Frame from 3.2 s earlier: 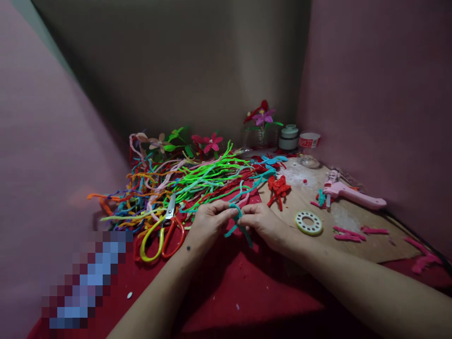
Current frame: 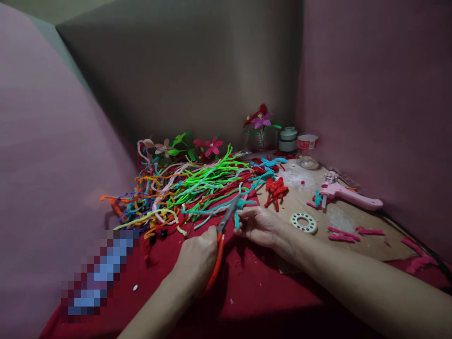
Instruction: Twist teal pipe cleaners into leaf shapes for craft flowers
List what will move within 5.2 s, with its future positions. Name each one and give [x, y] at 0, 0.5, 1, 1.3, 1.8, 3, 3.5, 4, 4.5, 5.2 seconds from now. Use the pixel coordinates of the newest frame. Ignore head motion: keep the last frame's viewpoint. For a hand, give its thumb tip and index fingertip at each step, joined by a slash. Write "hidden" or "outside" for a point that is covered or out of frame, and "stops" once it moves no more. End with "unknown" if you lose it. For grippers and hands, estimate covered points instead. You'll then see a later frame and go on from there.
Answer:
scissors with yellow and red handles: [220, 235] [191, 231] [166, 227] stops
teal pipe cleaner leaf: [238, 206] [234, 216] [232, 219] [240, 217] [237, 211] [265, 173] [261, 179] stops
long teal pipe cleaner: [206, 212] [206, 212] [206, 212] [206, 212] [206, 212] [206, 212] [206, 212] [233, 186] [266, 185] [244, 181]
right hand: [239, 217]/[243, 212] [231, 223]/[235, 223] [232, 223]/[238, 229] [235, 219]/[238, 223] [233, 216]/[239, 223] [232, 239]/[229, 243] [226, 239]/[224, 244] [226, 230]/[226, 235] [263, 170]/[256, 179] [293, 147]/[281, 149]

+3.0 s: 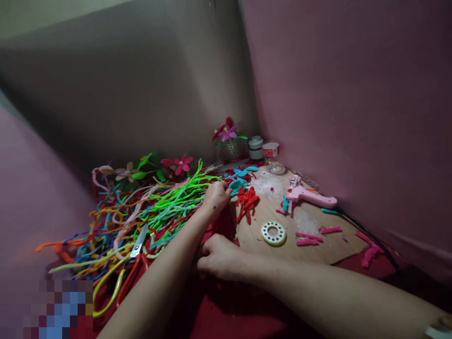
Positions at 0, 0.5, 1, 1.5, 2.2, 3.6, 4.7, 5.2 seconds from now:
long teal pipe cleaner: [167, 246] [167, 246] [189, 215] [206, 223] [186, 222] [189, 230] [136, 302] [134, 307]
left hand: [233, 191]/[233, 194] [204, 203]/[205, 205] [191, 218]/[192, 220] [205, 235]/[211, 235] [201, 233]/[208, 234] [197, 221]/[210, 214] [184, 218]/[194, 217] [182, 219]/[191, 219]
right hand: [203, 269]/[200, 275] [197, 270]/[195, 277] [195, 259]/[196, 266] [225, 188]/[220, 199] [247, 163]/[238, 166] [244, 179]/[236, 180] [202, 216]/[200, 218] [193, 231]/[196, 234]

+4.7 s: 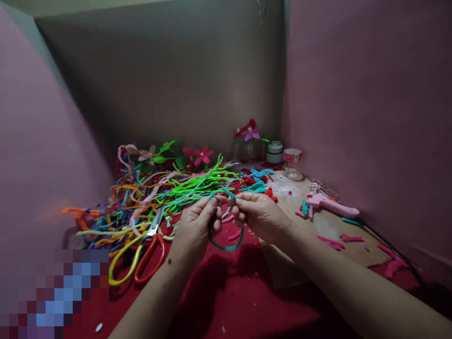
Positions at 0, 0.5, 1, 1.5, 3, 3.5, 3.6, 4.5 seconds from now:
long teal pipe cleaner: [226, 248] [226, 251] [213, 220] [207, 231] [212, 204] [214, 204] [214, 204] [221, 211]
left hand: [219, 200]/[225, 202] [218, 201]/[223, 202] [196, 191]/[200, 198] [182, 187]/[190, 196] [225, 209]/[226, 215] [227, 213]/[222, 226] [229, 215]/[222, 227] [228, 209]/[221, 222]
right hand: [236, 201]/[233, 203] [227, 213]/[227, 218] [221, 226]/[219, 233] [220, 231]/[215, 244] [225, 228]/[223, 228] [224, 225]/[226, 231] [223, 226]/[225, 233] [224, 223]/[228, 229]

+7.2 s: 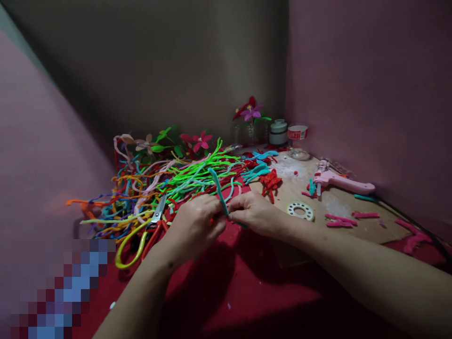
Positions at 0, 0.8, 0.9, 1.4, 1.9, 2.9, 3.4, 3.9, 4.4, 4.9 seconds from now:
long teal pipe cleaner: [224, 204] [223, 216] [224, 203] [226, 196] [229, 196] [226, 210] [227, 207] [228, 210] [230, 214] [225, 210]
left hand: [223, 216]/[221, 224] [223, 209]/[222, 212] [223, 208]/[222, 212] [226, 198]/[221, 207] [226, 204]/[227, 206] [222, 205]/[222, 212] [224, 203]/[223, 211] [226, 199]/[224, 202] stops
right hand: [233, 218]/[237, 224] [229, 213]/[231, 218] [230, 213]/[232, 218] [226, 210]/[233, 220] [231, 207]/[235, 214] [228, 211]/[229, 221] [225, 216]/[230, 219] [228, 210]/[232, 214] [223, 215]/[226, 221] [222, 219]/[226, 224]

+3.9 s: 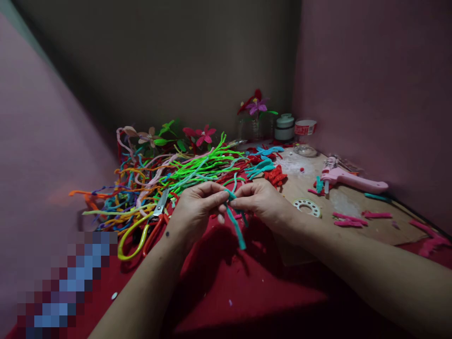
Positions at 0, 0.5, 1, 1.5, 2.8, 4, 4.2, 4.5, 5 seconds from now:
left hand: [230, 193]/[228, 196] [232, 195]/[231, 198] [229, 194]/[229, 196] [230, 196]/[228, 202] [225, 205]/[224, 211] [227, 205]/[223, 212] [228, 204]/[225, 208] [226, 206]/[226, 213] [230, 196]/[226, 203]
right hand: [231, 205]/[236, 209] [226, 210]/[229, 216] [225, 214]/[229, 219] [228, 208]/[230, 215] [231, 215]/[240, 225] [232, 219]/[239, 227] [232, 217]/[238, 226] [234, 217]/[239, 225] [232, 209]/[238, 219]

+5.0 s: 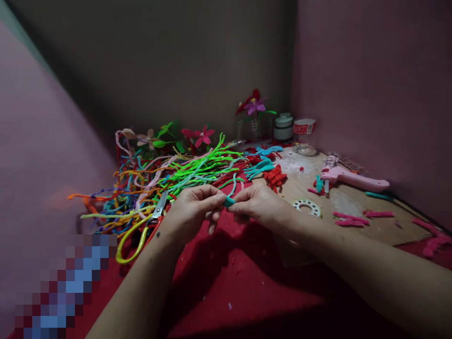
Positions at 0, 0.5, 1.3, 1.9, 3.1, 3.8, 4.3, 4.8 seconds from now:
long teal pipe cleaner: [230, 202] [232, 204] [234, 200] [232, 204] [231, 208] [232, 208] [238, 187] [239, 183]
left hand: [228, 197]/[225, 204] [230, 196]/[224, 201] [223, 190]/[224, 191] [225, 190]/[223, 200] [228, 192]/[220, 208] [231, 194]/[225, 208] [234, 201]/[233, 192] [231, 201]/[241, 196]
right hand: [231, 210]/[237, 220] [228, 211]/[235, 221] [227, 206]/[233, 214] [226, 208]/[232, 217] [229, 208]/[230, 217] [231, 210]/[236, 216] [236, 190]/[245, 190] [239, 192]/[245, 186]

